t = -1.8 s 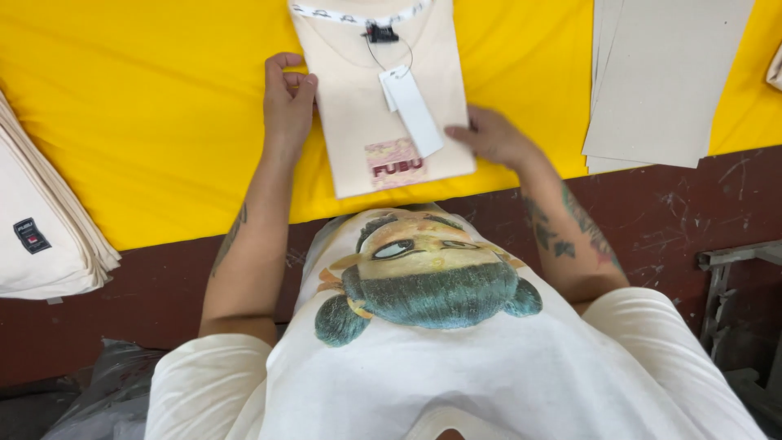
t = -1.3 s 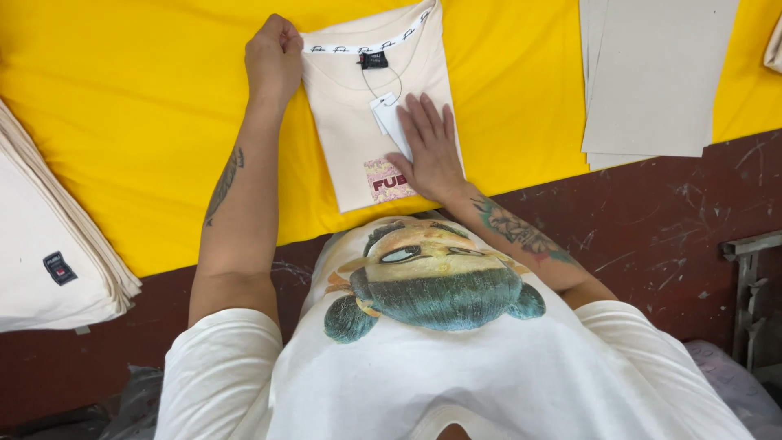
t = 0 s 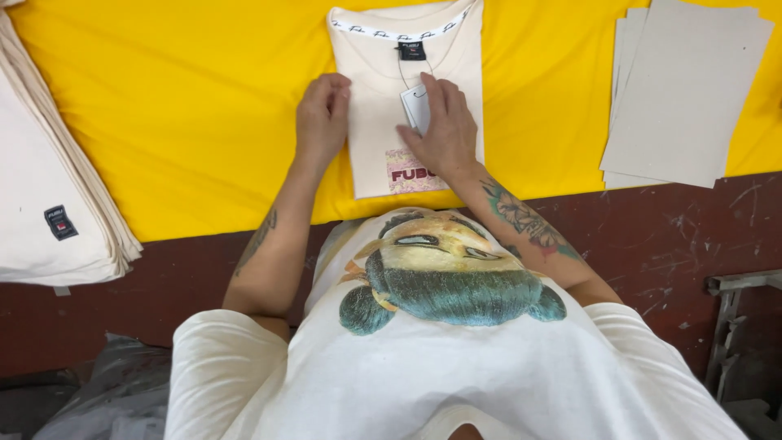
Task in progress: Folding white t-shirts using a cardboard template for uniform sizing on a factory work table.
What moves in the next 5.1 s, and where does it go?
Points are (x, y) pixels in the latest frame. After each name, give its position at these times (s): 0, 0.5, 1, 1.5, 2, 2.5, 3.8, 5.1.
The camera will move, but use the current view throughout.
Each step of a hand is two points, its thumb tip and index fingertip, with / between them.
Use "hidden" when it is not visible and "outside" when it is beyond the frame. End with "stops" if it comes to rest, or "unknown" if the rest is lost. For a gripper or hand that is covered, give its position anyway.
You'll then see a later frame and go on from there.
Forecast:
folded cream FUBU t-shirt: (409, 100) (404, 96) (411, 99) (410, 99) (410, 96) (427, 105) outside hidden
left hand: (343, 92)/(346, 86) (340, 109)/(337, 86) (365, 174)/(343, 142) (364, 198)/(364, 193) (334, 84)/(314, 56) (377, 53)/(372, 18) (451, 97)/(445, 78) (95, 294)/(89, 284)
right hand: (402, 127)/(425, 76) (451, 119)/(458, 104) (466, 139)/(475, 122) (471, 133)/(481, 124) (484, 78)/(471, 84) (479, 106)/(473, 82) outside (92, 276)/(71, 257)

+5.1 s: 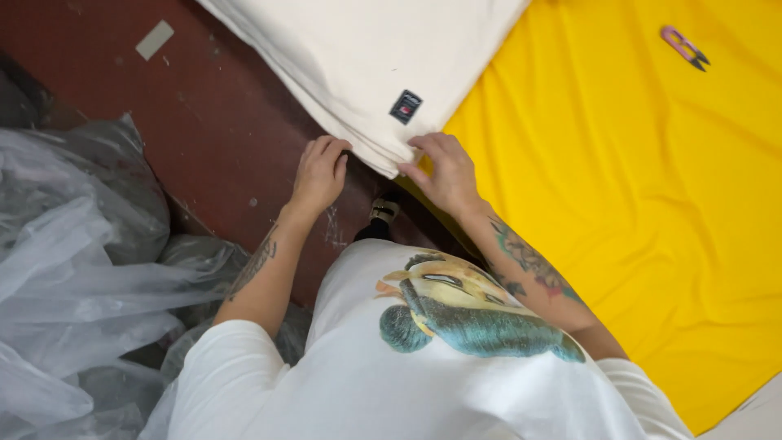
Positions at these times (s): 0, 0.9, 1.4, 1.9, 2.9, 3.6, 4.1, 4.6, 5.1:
cream t-shirt with black hem label: (373, 55) (364, 22) (351, 17) outside outside outside outside outside outside
left hand: (341, 159)/(349, 149) (364, 89)/(373, 65) outside outside outside outside outside outside outside
right hand: (401, 167)/(411, 144) (440, 117)/(444, 115) (426, 114)/(432, 124) (476, 99)/(478, 91) (485, 68)/(507, 75) (398, 82)/(432, 61) (400, 95)/(404, 100) (402, 90)/(400, 98) (374, 108)/(382, 110)

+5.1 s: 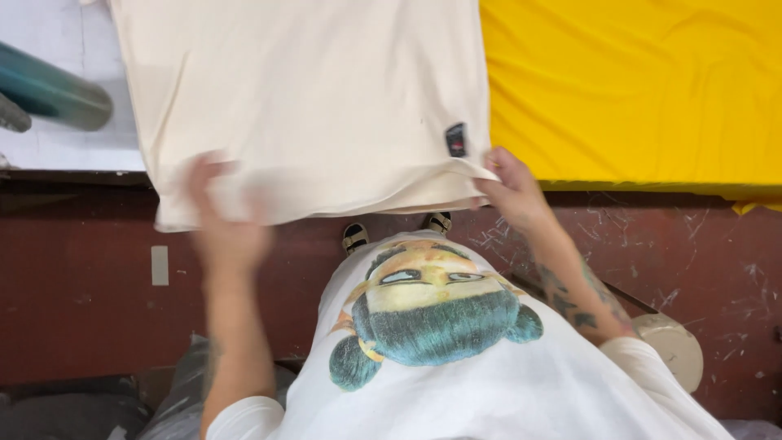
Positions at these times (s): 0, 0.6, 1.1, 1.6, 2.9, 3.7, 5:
cream t-shirt with black hem label: (312, 98) (561, 165) outside (773, 75) outside outside outside
left hand: (258, 204)/(227, 172) (568, 356)/(564, 300) unknown
right hand: (471, 184)/(482, 180) (595, 32)/(578, 36) outside outside outside outside outside

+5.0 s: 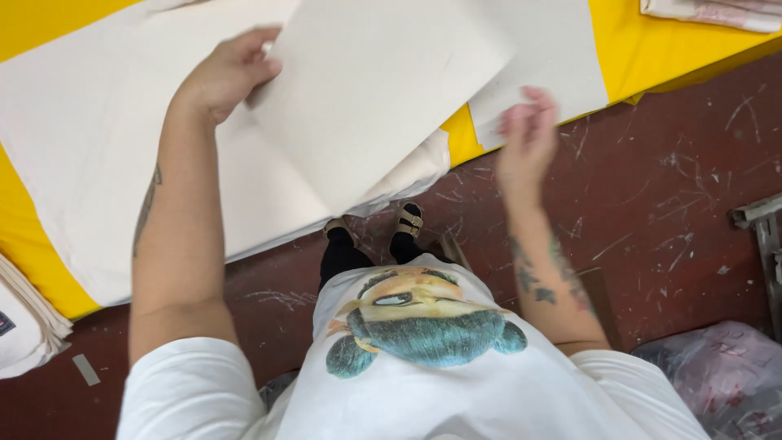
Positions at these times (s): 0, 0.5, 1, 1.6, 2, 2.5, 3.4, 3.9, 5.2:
cream t-shirt with black hem label: (183, 153) (183, 153) (183, 153) (183, 153) (183, 153) (207, 107) (191, 106) (198, 116) (212, 128)
grey cardboard sheet: (373, 86) (340, 97) (325, 96) (339, 100) stops
pink and black thread snips: outside outside outside outside outside outside outside (363, 140) (427, 153)
left hand: (282, 59)/(286, 30) (276, 63)/(295, 49) (263, 63)/(284, 48) (274, 64)/(298, 47) (267, 12)/outside outside outside (354, 149)/(363, 129) (420, 158)/(428, 141)
right hand: (520, 107)/(525, 92) (334, 135)/(335, 113) (304, 133)/(305, 104) (314, 120)/(325, 78) (313, 121)/(325, 75) (315, 117)/(325, 71) (317, 109)/(328, 66) (439, 165)/(455, 157) (442, 156)/(437, 154)

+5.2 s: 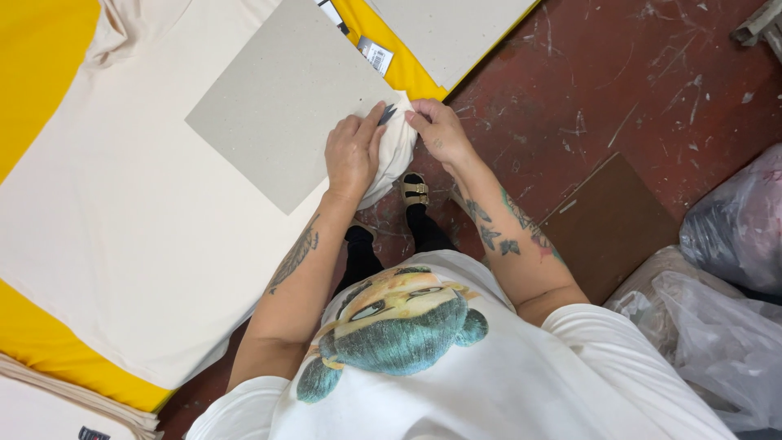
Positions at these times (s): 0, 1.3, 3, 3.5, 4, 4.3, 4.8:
cream t-shirt with black hem label: (171, 189) (152, 213) (173, 235) (129, 258) (138, 260) (149, 246) (180, 235)
right hand: (403, 113)/(398, 113) (443, 94)/(433, 94) (289, 109)/(285, 106) (266, 94)/(274, 80) (271, 86)/(279, 77) (292, 75)/(296, 76) (309, 65)/(306, 64)

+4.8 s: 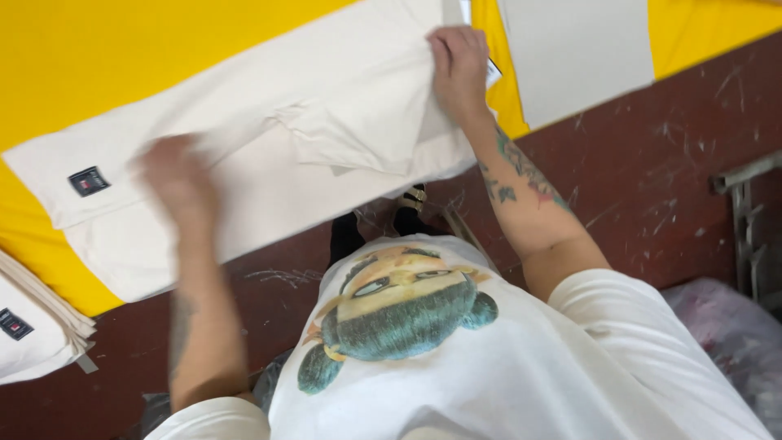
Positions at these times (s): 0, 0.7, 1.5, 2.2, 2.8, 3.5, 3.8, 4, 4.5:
cream t-shirt with black hem label: (269, 153) (317, 158) (305, 166) (276, 175) (251, 172) (252, 183) (262, 185) (267, 185) (244, 173)
left hand: (200, 163)/(200, 142) (409, 146)/(403, 141) (413, 171)/(413, 157) (351, 185)/(366, 175) (69, 222)/(64, 210) (378, 218)/(355, 201) (395, 222)/(393, 201) (387, 215)/(398, 205) (344, 115)/(327, 87)
right hand: (434, 43)/(430, 40) (446, 43)/(460, 16) (423, 59)/(417, 52) (420, 68)/(399, 67) (386, 105)/(390, 72) (393, 92)/(397, 64) (417, 73)/(413, 70) (415, 75)/(415, 83) (402, 76)/(401, 63)

